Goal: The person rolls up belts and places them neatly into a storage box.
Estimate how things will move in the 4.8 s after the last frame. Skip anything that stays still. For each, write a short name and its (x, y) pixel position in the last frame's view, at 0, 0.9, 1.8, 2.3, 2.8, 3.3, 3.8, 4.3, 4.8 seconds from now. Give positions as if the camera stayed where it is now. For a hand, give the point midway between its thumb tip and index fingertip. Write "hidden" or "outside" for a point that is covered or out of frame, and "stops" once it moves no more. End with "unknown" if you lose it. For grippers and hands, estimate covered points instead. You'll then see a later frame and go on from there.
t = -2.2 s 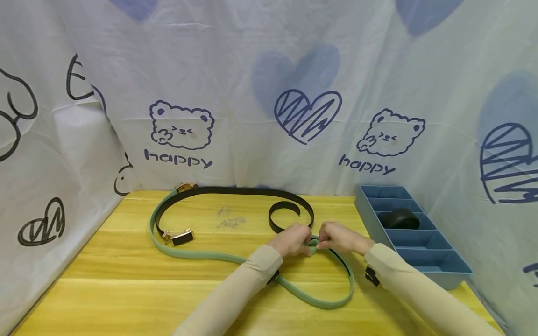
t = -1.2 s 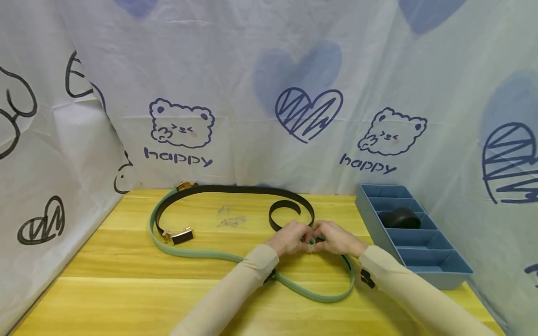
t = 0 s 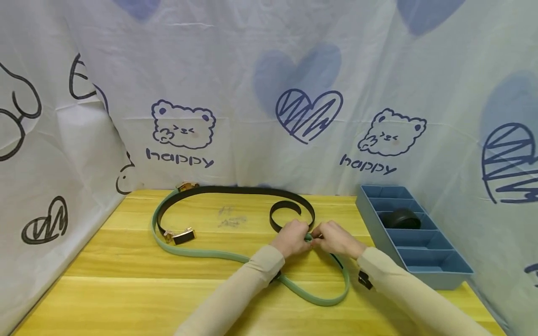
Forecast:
right hand: (308, 240) (309, 232) (306, 232) (311, 232) (312, 230) (310, 233) stops

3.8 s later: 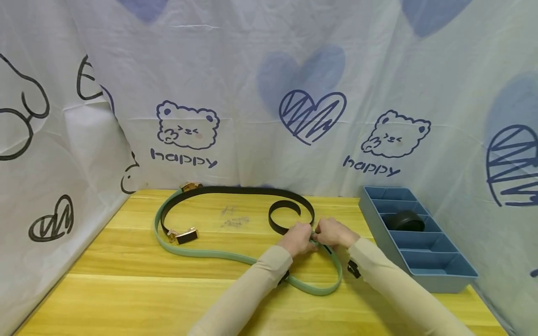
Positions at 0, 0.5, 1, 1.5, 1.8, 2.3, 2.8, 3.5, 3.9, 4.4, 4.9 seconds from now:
green belt with gold buckle: (234, 257) (234, 257) (233, 258) (233, 259) (229, 277) (232, 250) (232, 238) (235, 232) stops
left hand: (310, 242) (311, 242) (309, 243) (316, 244) (319, 260) (306, 247) (316, 245) (318, 248) (310, 255) (312, 253) (307, 256)
right hand: (313, 235) (313, 232) (313, 236) (319, 230) (321, 229) (319, 230) (313, 236) (311, 240) (308, 242) (307, 244) (308, 246)

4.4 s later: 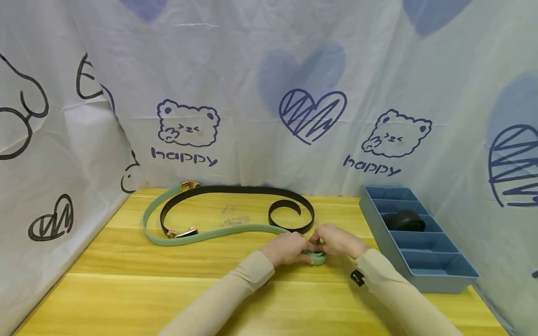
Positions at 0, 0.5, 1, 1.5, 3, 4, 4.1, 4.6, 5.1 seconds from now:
green belt with gold buckle: (237, 229) (238, 230) (240, 228) (242, 227) (245, 226) (250, 231) (249, 230) (252, 227) (253, 229)

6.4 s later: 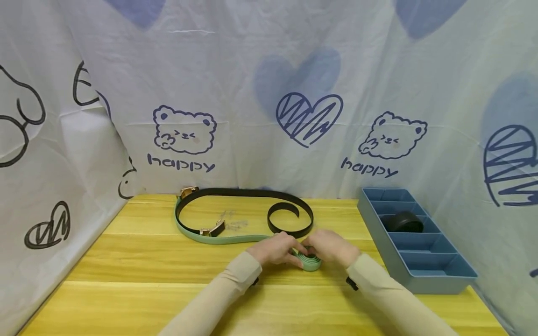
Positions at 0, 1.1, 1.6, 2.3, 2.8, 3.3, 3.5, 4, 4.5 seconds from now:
green belt with gold buckle: (250, 238) (248, 242) (251, 240) (253, 242) (310, 266) (309, 267) (309, 266) (308, 265) (303, 265)

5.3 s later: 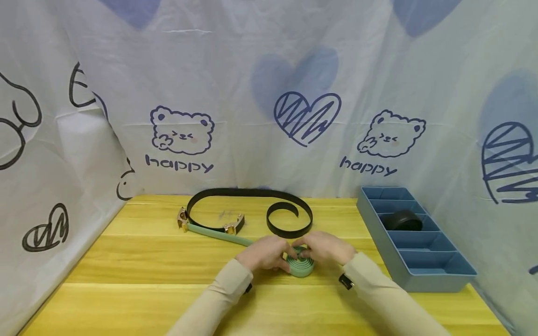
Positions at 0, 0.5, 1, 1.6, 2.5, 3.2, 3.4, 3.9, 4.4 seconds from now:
left hand: (292, 260) (293, 263) (296, 264) (297, 257) (298, 256) (297, 256) (298, 256) (299, 256) (302, 256)

